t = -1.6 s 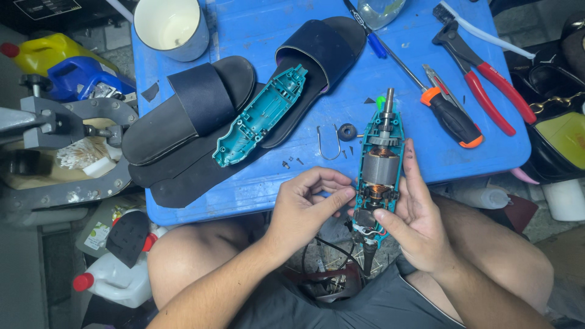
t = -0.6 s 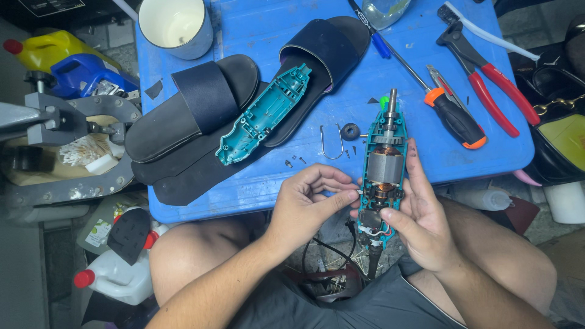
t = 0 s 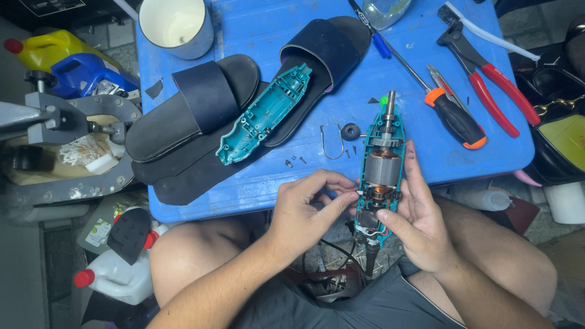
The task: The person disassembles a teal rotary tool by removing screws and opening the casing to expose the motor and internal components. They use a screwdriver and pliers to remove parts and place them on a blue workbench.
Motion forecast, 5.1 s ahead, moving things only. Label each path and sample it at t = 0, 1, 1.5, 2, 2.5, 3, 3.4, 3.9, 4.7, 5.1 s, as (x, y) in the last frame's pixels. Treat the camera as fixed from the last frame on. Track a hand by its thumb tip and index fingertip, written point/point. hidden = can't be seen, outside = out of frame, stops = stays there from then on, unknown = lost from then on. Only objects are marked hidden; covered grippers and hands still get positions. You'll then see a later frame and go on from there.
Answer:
teal rotary tool with exposed motor: (381, 175) (385, 171) (379, 169) (407, 168) (404, 170) (391, 175) (389, 174) stops
left hand: (353, 195)/(351, 185) (356, 205)/(361, 188) (343, 188)/(351, 177) (289, 164)/(293, 151) (308, 167)/(309, 153) (371, 203)/(360, 185) (370, 199)/(357, 182) (361, 199)/(344, 180) (363, 203)/(352, 186) (334, 189)/(326, 170)
right hand: (381, 211)/(410, 143) (388, 208)/(395, 146) (378, 208)/(406, 146) (419, 188)/(412, 140) (419, 192)/(408, 142) (406, 199)/(399, 147) (400, 205)/(401, 146) (385, 219)/(414, 149) (386, 219)/(406, 152) (389, 212)/(408, 148)

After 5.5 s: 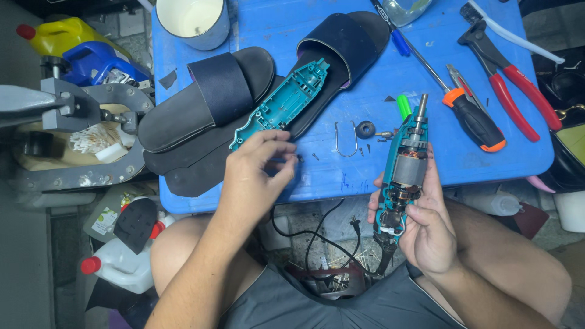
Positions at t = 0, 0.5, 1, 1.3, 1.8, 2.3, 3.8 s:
teal rotary tool with exposed motor: (405, 174) (403, 175) (406, 175) (403, 177) (396, 181) (397, 183) (389, 181)
small carbon brush with spring: (300, 158) (310, 169) (320, 180) (336, 191) (352, 202) (354, 201) (347, 200)
left hand: (293, 160)/(293, 147) (300, 171)/(304, 157) (314, 176)/(319, 172) (328, 185)/(337, 185) (345, 205)/(350, 199) (344, 202)/(349, 196) (345, 206)/(346, 188)
right hand: (412, 205)/(424, 141) (410, 207)/(420, 143) (414, 213)/(404, 150) (413, 216)/(403, 150) (418, 217)/(393, 157) (424, 215)/(387, 168) (415, 213)/(383, 154)

